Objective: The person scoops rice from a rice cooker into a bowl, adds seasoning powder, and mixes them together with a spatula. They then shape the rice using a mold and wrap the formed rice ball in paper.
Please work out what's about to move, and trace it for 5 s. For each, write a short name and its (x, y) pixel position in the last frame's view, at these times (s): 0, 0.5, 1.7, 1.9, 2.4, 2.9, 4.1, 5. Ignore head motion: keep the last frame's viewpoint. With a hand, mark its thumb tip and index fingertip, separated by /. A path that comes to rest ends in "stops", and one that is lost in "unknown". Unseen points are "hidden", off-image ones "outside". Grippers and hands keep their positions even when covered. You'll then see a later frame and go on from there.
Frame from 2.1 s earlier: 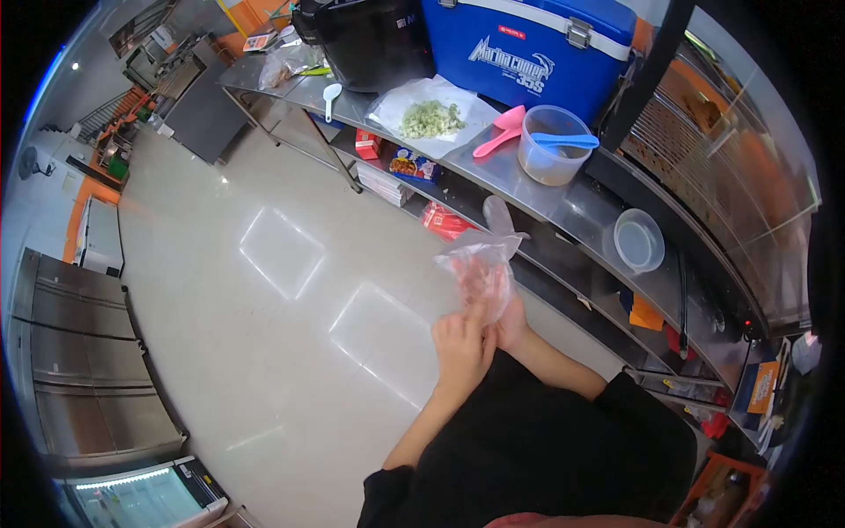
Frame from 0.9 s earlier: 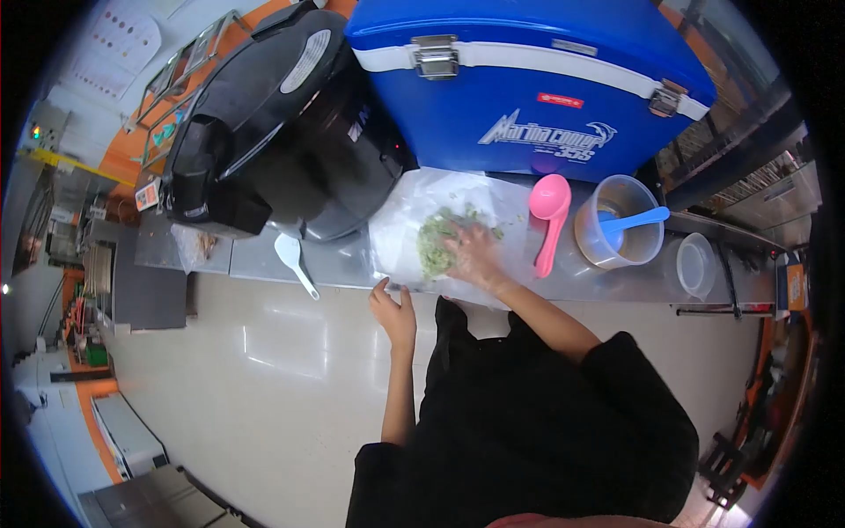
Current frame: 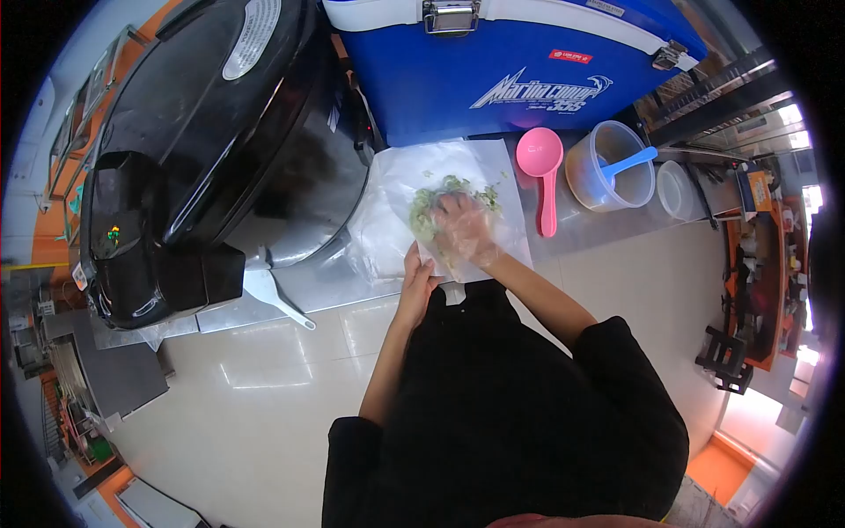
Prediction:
green seasoned rice: (438, 216) (445, 219) (444, 224) (446, 215) (437, 211) (459, 202) (433, 205) (449, 215)
left hand: (428, 259)/(426, 240) (423, 261)/(406, 224) (381, 227)/(377, 217) (425, 231)/(422, 211) (434, 247)/(435, 240) (403, 257)/(395, 257) (426, 251)/(438, 252) (421, 261)/(432, 254)
right hand: (435, 237)/(429, 208) (449, 224)/(441, 181) (462, 214)/(448, 195) (465, 225)/(456, 201) (451, 221)/(449, 202) (421, 217)/(429, 188) (453, 216)/(454, 187) (459, 198)/(451, 171)

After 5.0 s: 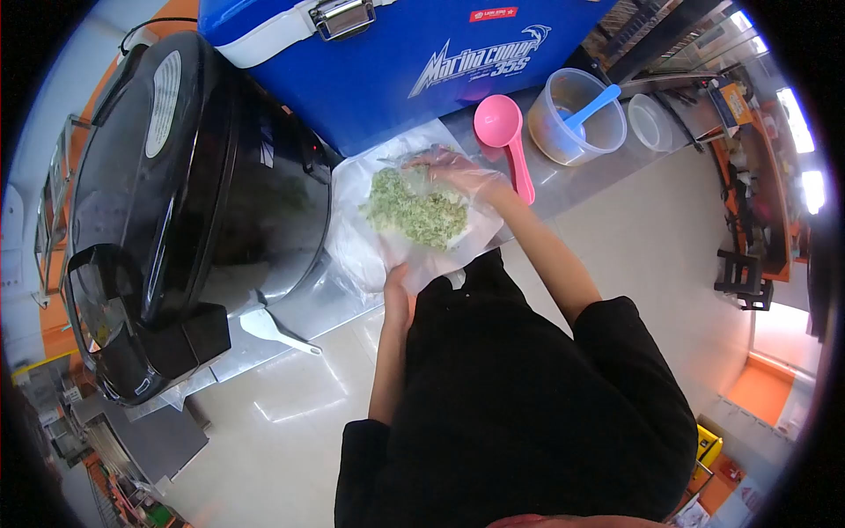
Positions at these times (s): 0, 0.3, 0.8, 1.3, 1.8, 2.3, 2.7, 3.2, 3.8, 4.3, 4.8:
green seasoned rice: (416, 211) (403, 207) (402, 204) (399, 209) (396, 212) (394, 216) (422, 197) (400, 213) (397, 193) (403, 205) (394, 206)
left hand: (402, 263)/(413, 253) (401, 259)/(410, 251) (402, 260)/(410, 253) (402, 261)/(407, 249) (401, 272)/(388, 244) (398, 277)/(370, 249) (400, 278)/(375, 245) (392, 280)/(372, 252) (461, 192)/(451, 187) (525, 156)/(501, 160) (525, 145)/(512, 148)
right hand: (420, 192)/(408, 166) (433, 225)/(409, 193) (411, 215)/(401, 173) (388, 208)/(385, 182) (412, 231)/(368, 207) (400, 226)/(382, 205) (384, 237)/(371, 217) (419, 234)/(398, 220) (425, 224)/(415, 193) (435, 222)/(437, 192) (428, 198)/(414, 188)

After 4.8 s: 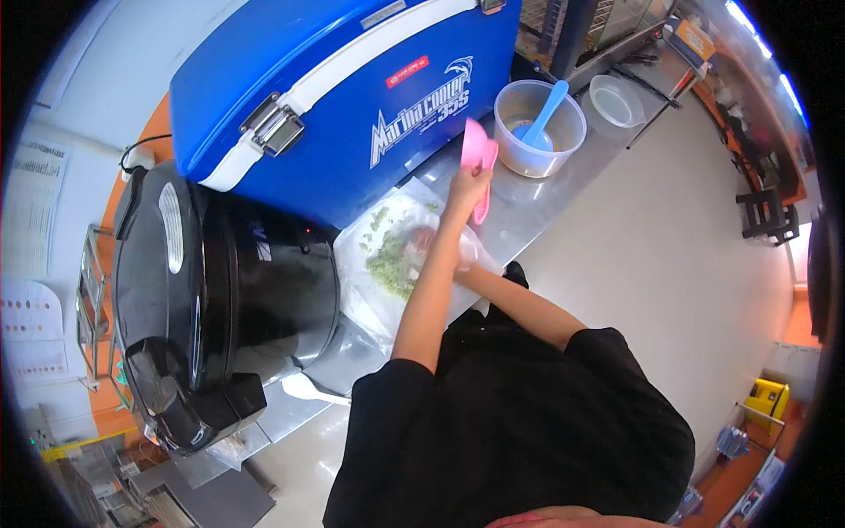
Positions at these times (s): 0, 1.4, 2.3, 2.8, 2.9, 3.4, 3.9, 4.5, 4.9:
pink plastic scoop mold: (477, 156) (385, 300) (376, 329) (393, 305) (387, 305) (393, 320) (389, 350) (371, 349) (367, 342)
green seasoned rice: (395, 261) (374, 275) (367, 303) (377, 278) (379, 280) (393, 292) (379, 330) (355, 331) (350, 325)
left hand: (491, 173)/(482, 180) (386, 312)/(385, 304) (381, 336)/(384, 327) (398, 311)/(397, 303) (392, 312)/(394, 306) (396, 322)/(397, 313) (393, 352)/(400, 349) (374, 346)/(388, 346) (369, 344)/(384, 340)
right hand: (422, 247)/(409, 240) (377, 281)/(354, 244) (360, 259)/(349, 246) (379, 295)/(365, 275) (381, 262)/(369, 255) (391, 262)/(381, 238) (370, 240)/(363, 231) (381, 263)/(367, 255) (402, 293)/(394, 283)

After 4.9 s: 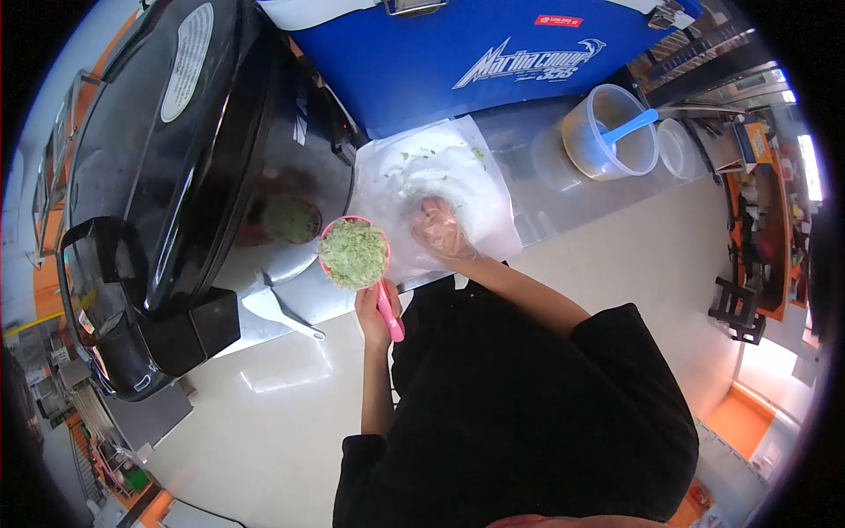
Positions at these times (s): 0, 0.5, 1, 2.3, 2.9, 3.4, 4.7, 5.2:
pink plastic scoop mold: (370, 279) (377, 277) (385, 267) (376, 275) (379, 272) (379, 273) (423, 239) (443, 244)
green seasoned rice: (354, 253) (359, 255) (371, 241) (357, 255) (360, 253) (361, 252) (437, 209) (447, 202)
left hand: (371, 281)/(387, 281) (400, 274)/(388, 264) (412, 259)/(387, 257) (409, 273)/(384, 263) (410, 277)/(387, 266) (410, 276)/(388, 266) (428, 248)/(423, 249) (457, 247)/(450, 251)
right hand: (415, 234)/(410, 219) (415, 250)/(399, 228) (414, 255)/(405, 242) (398, 179)/(405, 159) (462, 142)/(474, 134) (435, 159)/(439, 148) (445, 209)/(434, 182) (445, 192)/(449, 168)

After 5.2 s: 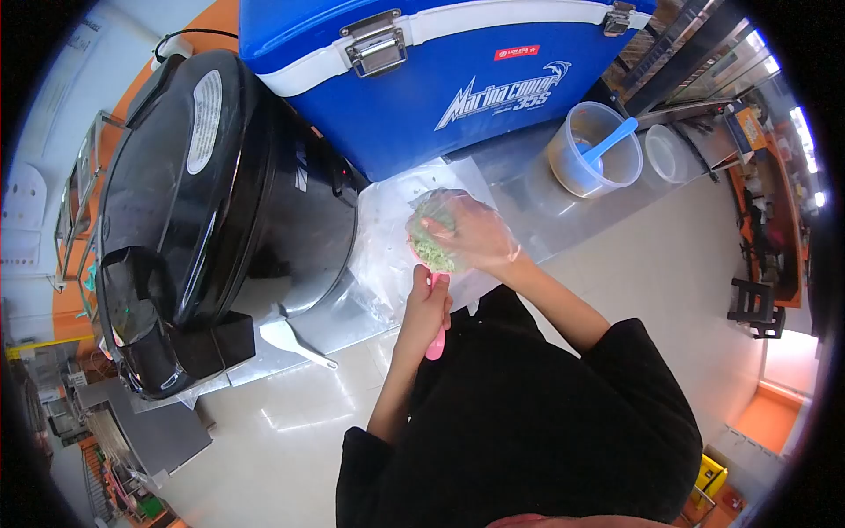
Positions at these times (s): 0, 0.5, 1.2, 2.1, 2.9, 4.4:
pink plastic scoop mold: (434, 272) (430, 306) (429, 290) (425, 281) (369, 335) (381, 325)
green seasoned rice: (434, 234) hidden hidden (419, 254) (352, 314) (370, 301)
white paper sheet: (430, 224) (430, 224) (430, 224) (430, 224) (416, 237) (605, 163)
left hand: (447, 274)/(441, 278) (438, 283)/(436, 272) (436, 281)/(436, 288) (429, 285)/(432, 282) (374, 335)/(381, 339) (388, 325)/(393, 325)
right hand: (429, 225)/(434, 203) (413, 272)/(411, 225) (401, 253)/(410, 246) (468, 240)/(468, 192) (397, 221)/(389, 214) (637, 146)/(640, 126)

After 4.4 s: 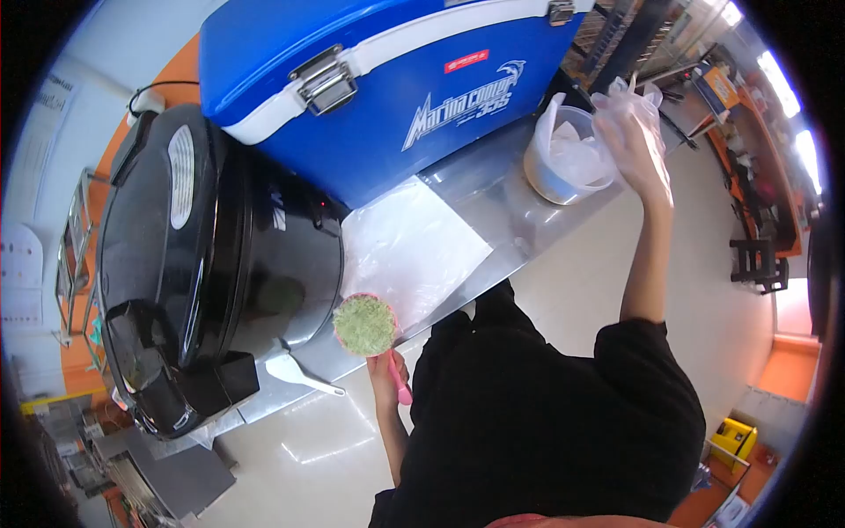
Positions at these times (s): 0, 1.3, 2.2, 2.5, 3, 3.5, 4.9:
pink plastic scoop mold: (379, 347) (472, 274) (485, 280) (480, 283) (479, 284) (481, 287) (491, 259)
green seasoned rice: (364, 325) (474, 245) (490, 252) (484, 254) (482, 257) (482, 260) (505, 228)
stack of translucent wrapping sheets: (409, 251) (399, 258) (400, 257) (399, 261) (404, 254) (404, 257) (451, 251)
left hand: (386, 346)/(390, 346) (392, 318)/(381, 286) (386, 336)/(383, 337) (384, 338)/(382, 331) (388, 330)/(391, 329) (393, 350)/(397, 333) (446, 328)/(444, 318)
right hand: (600, 131)/(600, 110) (497, 228)/(464, 235) (512, 239)/(484, 236) (506, 238)/(477, 239) (502, 250)/(476, 246) (504, 248)/(477, 246) (523, 218)/(488, 218)

